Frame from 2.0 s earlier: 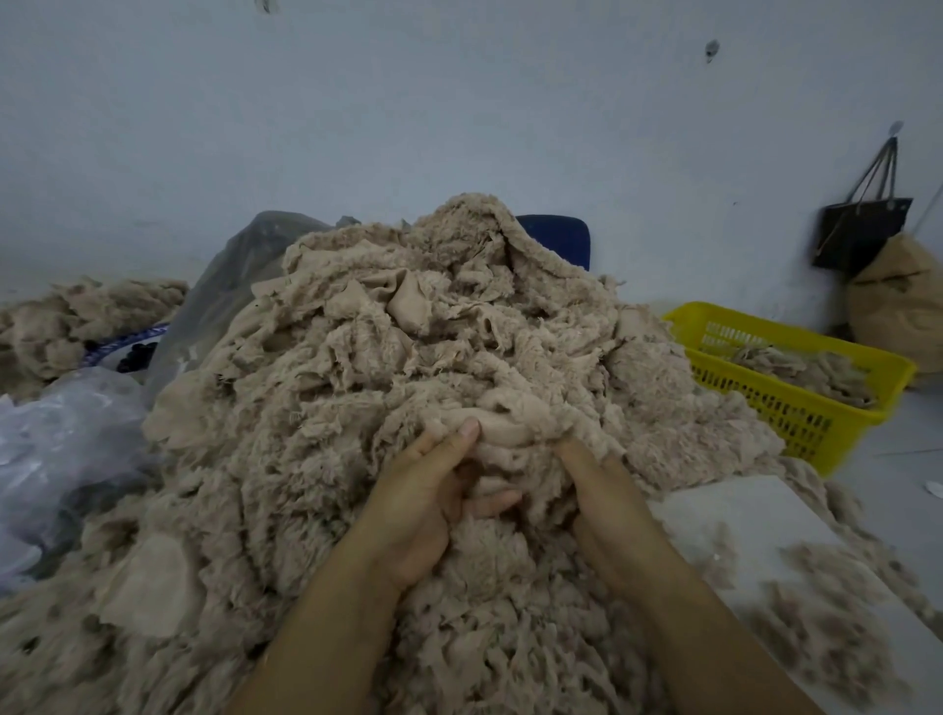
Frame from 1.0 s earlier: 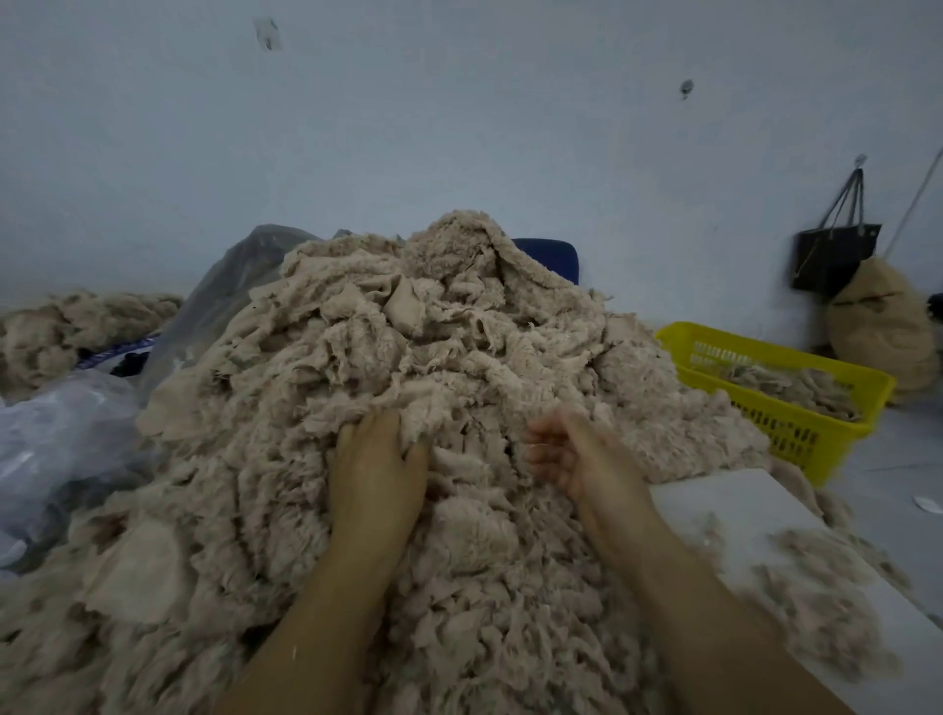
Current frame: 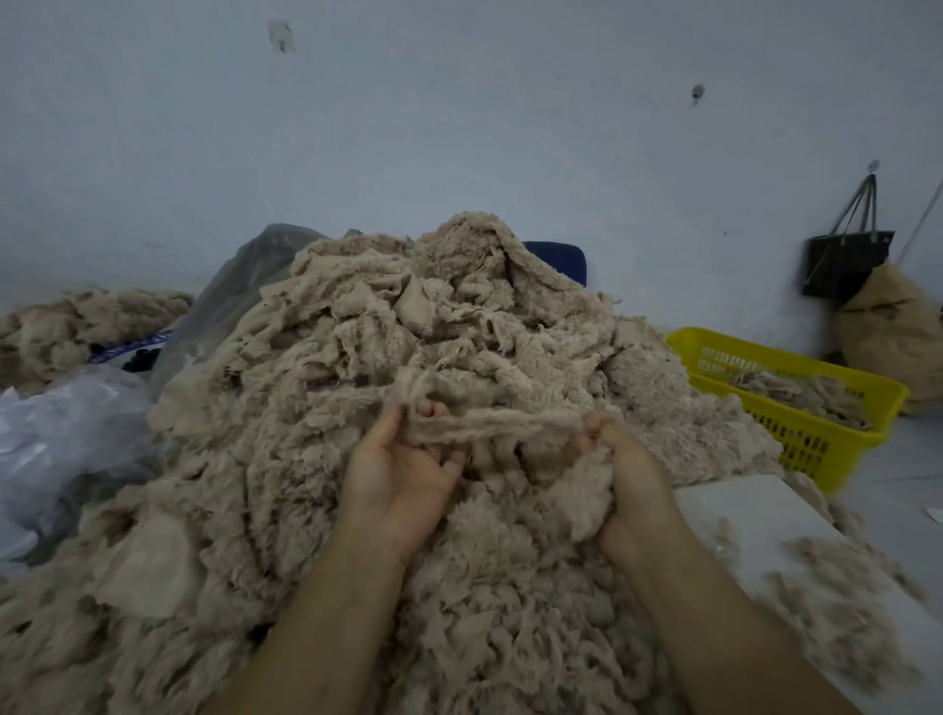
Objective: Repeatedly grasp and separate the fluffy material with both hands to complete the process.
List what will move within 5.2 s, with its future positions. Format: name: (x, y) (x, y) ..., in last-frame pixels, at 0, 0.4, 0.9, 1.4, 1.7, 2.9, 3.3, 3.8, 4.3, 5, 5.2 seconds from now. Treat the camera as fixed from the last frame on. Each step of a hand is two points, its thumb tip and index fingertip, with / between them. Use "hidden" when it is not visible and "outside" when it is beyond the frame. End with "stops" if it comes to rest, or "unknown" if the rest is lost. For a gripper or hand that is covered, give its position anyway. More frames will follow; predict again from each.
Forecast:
beige fluffy fabric scrap: (538, 442) (518, 435) (533, 457) (534, 451) (467, 424) (708, 388) stops
beige plush fabric piece: hidden hidden hidden hidden hidden (514, 459) (529, 442) (521, 468) (484, 438) (499, 440) (512, 446)
left hand: (406, 398)/(424, 396) (472, 425)/(488, 408) (365, 404)/(358, 396) (586, 484)/(558, 408) (469, 435)/(483, 418) (520, 453)/(537, 409) (395, 433)/(409, 391) (506, 452)/(517, 472) (429, 399)/(486, 402) (514, 468)/(529, 473) (548, 452)/(547, 441)
right hand: (575, 432)/(587, 429) (551, 391)/(526, 390) (573, 388)/(551, 440) (570, 391)/(510, 411) (503, 425)/(495, 388) (525, 418)/(481, 460) (658, 394)/(606, 428) (588, 389)/(537, 414) (583, 395)/(539, 419) (545, 409)/(549, 434) (522, 423)/(529, 438)

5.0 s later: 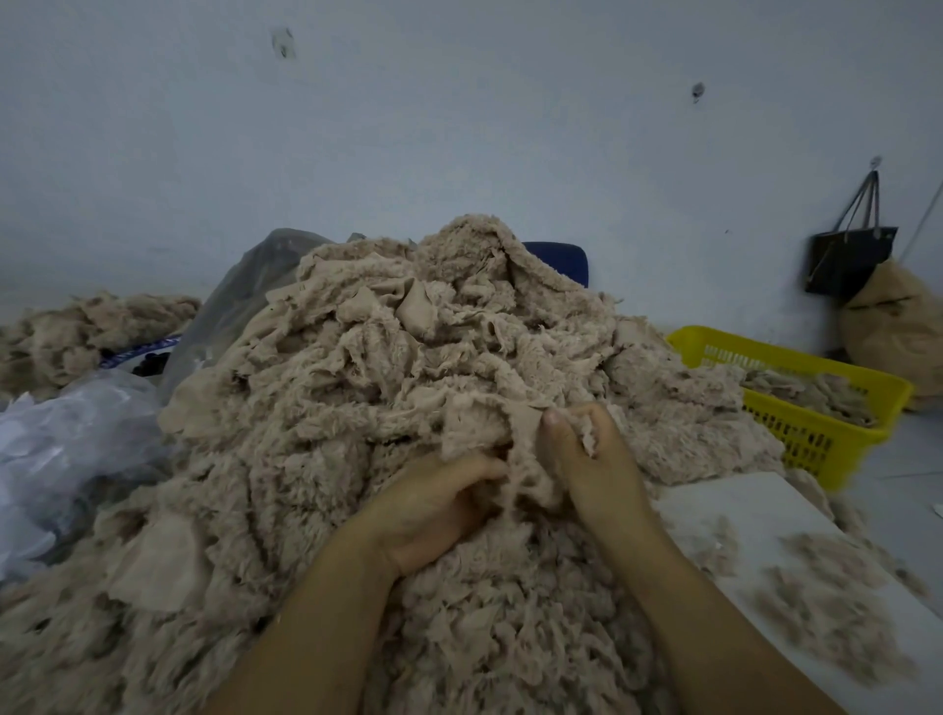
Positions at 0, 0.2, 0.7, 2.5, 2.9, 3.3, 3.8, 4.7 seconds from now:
beige plush fabric piece: (501, 439) (514, 445) (508, 445) (483, 451) (441, 411) (453, 417) (396, 416) (662, 368)
left hand: (516, 467)/(531, 471) (549, 450)/(549, 440) (503, 439)/(529, 420) (481, 419)/(518, 406) (428, 396)/(432, 399) (424, 412)/(426, 424) (387, 415)/(375, 427) (446, 408)/(460, 393)
right hand: (546, 409)/(551, 433) (524, 423)/(530, 437) (574, 399)/(548, 422) (601, 435)/(601, 449) (469, 462)/(460, 459) (569, 395)/(554, 403) (664, 392)/(639, 431) (686, 363)/(621, 355)

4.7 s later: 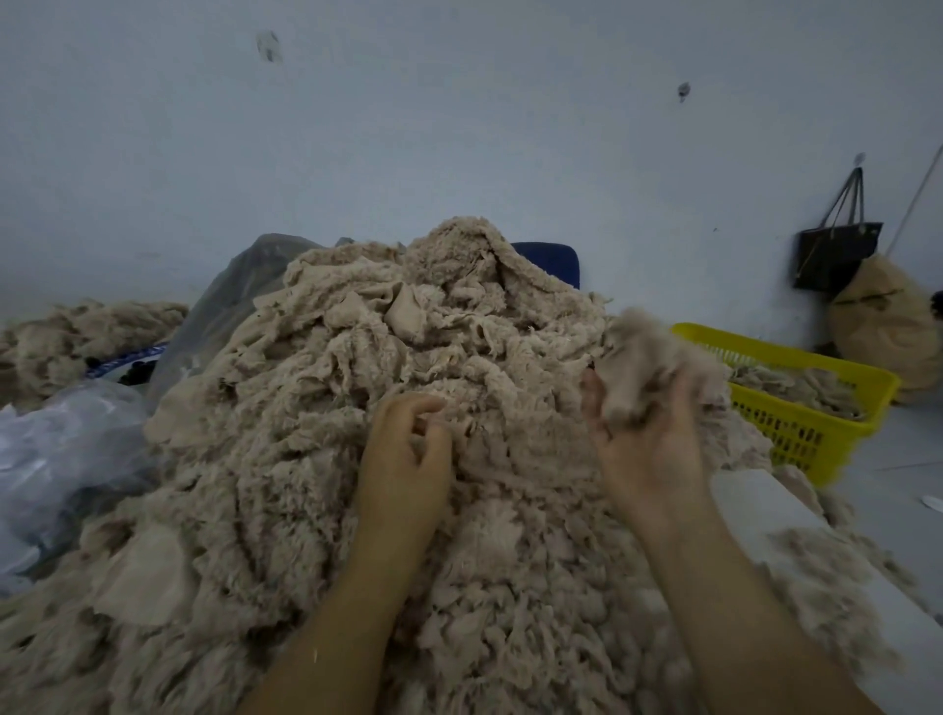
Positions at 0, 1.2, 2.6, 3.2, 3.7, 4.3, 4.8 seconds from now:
beige plush fabric piece: hidden (542, 469) (540, 436) (731, 370) (752, 493) stops
flat beige plush fabric panel: hidden hidden hidden hidden (513, 439) (518, 428) (373, 452)
left hand: (434, 413)/(449, 398) (351, 385)/(352, 377) (446, 396)/(459, 435) (494, 476)/(502, 456) (482, 425)/(491, 441) (509, 421)/(517, 473) (403, 426)/(401, 415)
right hand: (671, 364)/(608, 356) (575, 443)/(571, 402) (591, 386)/(573, 438) (694, 365)/(656, 358) (563, 402)/(539, 429) (518, 412)/(510, 428) (530, 411)/(514, 454)

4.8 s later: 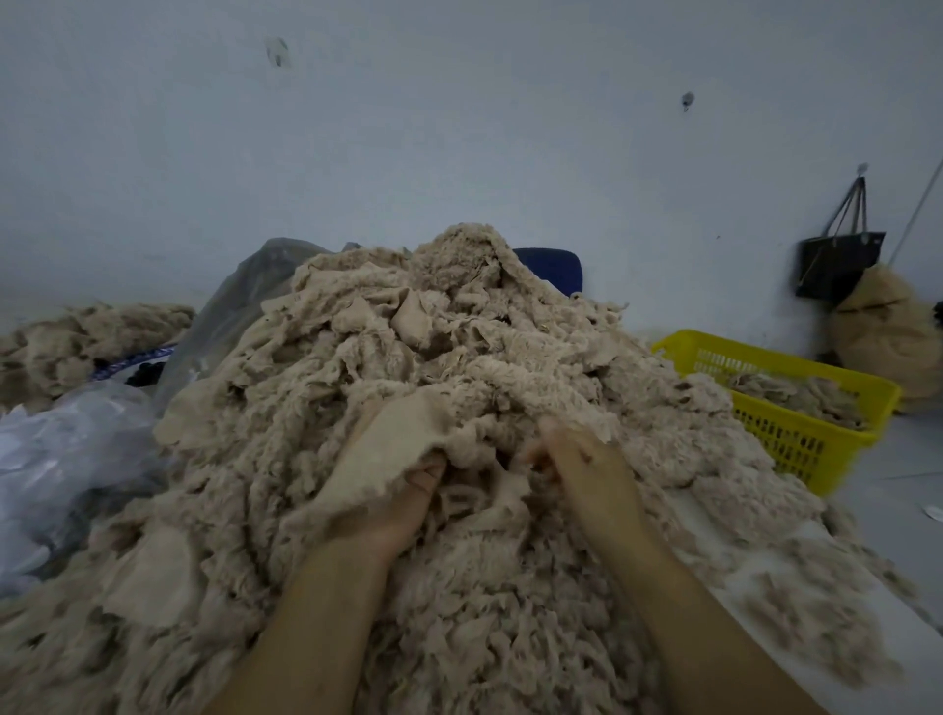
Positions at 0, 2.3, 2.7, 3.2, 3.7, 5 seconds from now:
flat beige plush fabric panel: (380, 457) (459, 447) (707, 407) stops
beige fluffy fabric strip: hidden hidden hidden (507, 438) (471, 438) (464, 467)
left hand: (409, 431)/(408, 420) (427, 484)/(419, 456) (411, 421)/(387, 394) (513, 444)/(497, 450) (383, 450)/(393, 420) (333, 454)/(334, 438)
right hand: (536, 418)/(519, 460) (504, 439)/(490, 438) (570, 411)/(540, 420) (533, 430)/(522, 446) (556, 428)/(574, 452) (585, 426)/(579, 457)

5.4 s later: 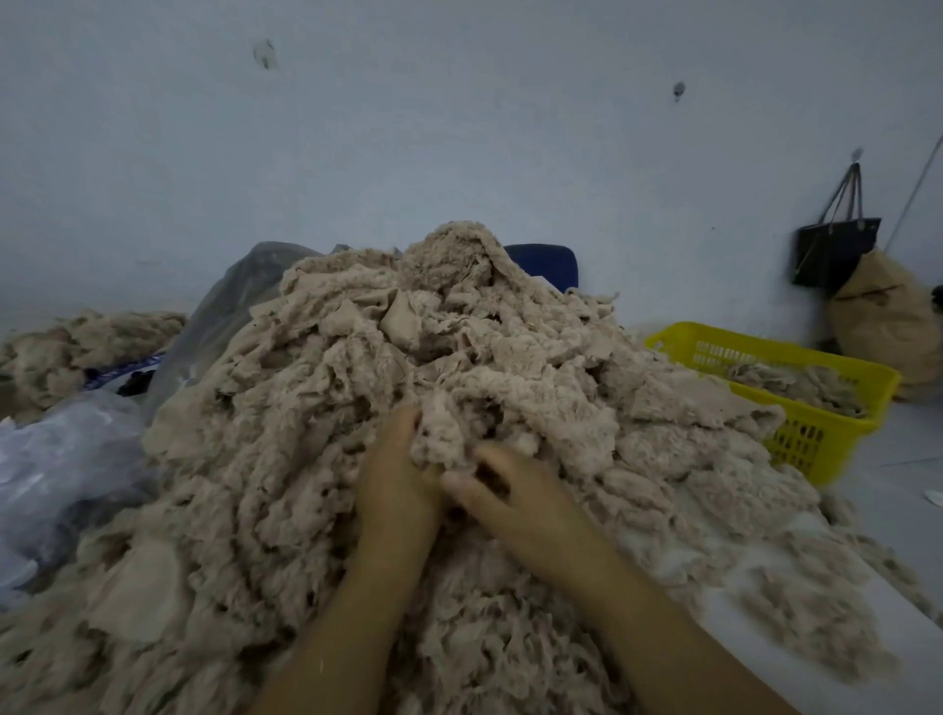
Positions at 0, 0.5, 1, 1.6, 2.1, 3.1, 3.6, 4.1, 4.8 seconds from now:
beige fluffy fabric strip: (442, 435) (445, 418) (513, 430) (548, 464) hidden hidden hidden hidden hidden
long beige plush fabric piece: hidden hidden hidden hidden (473, 491) (453, 501) (500, 494) (471, 515) (475, 524)
left hand: (450, 430)/(454, 422) (440, 426)/(443, 447) (495, 464)/(499, 442) (419, 418)/(422, 424) (470, 436)/(482, 438) (459, 426)/(471, 437) (545, 491)/(549, 494) (459, 432)/(481, 442) (489, 431)/(499, 445)
right hand: (447, 469)/(462, 497) (529, 407)/(520, 440) (542, 408)/(498, 412) (541, 417)/(519, 420) (474, 489)/(468, 501) (453, 516)/(477, 547) (527, 432)/(506, 451) (536, 421)/(501, 428) (536, 436)/(530, 435)

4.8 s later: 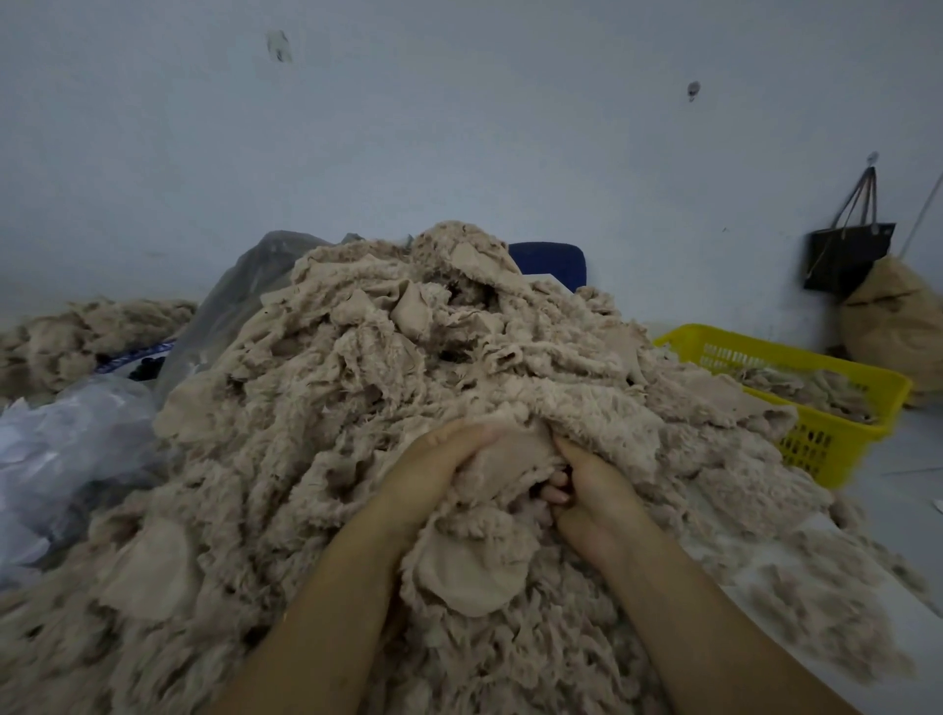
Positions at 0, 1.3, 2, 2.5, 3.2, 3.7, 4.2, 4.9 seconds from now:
long beige plush fabric piece: (483, 516) (473, 454) (451, 427) (422, 442) (432, 443) (499, 431) (512, 458) hidden
left hand: (500, 422)/(509, 437) (524, 444)/(522, 476) (421, 373)/(442, 377) (390, 395)/(417, 403) (393, 389)/(418, 385) (497, 409)/(490, 418) (520, 444)/(513, 450) (483, 443)/(503, 444)
right hand: (546, 430)/(540, 429) (521, 425)/(494, 432) (512, 409)/(480, 433) (478, 455)/(491, 492) (487, 449)/(482, 454) (542, 398)/(507, 407) (518, 405)/(500, 430) (582, 384)/(547, 401)

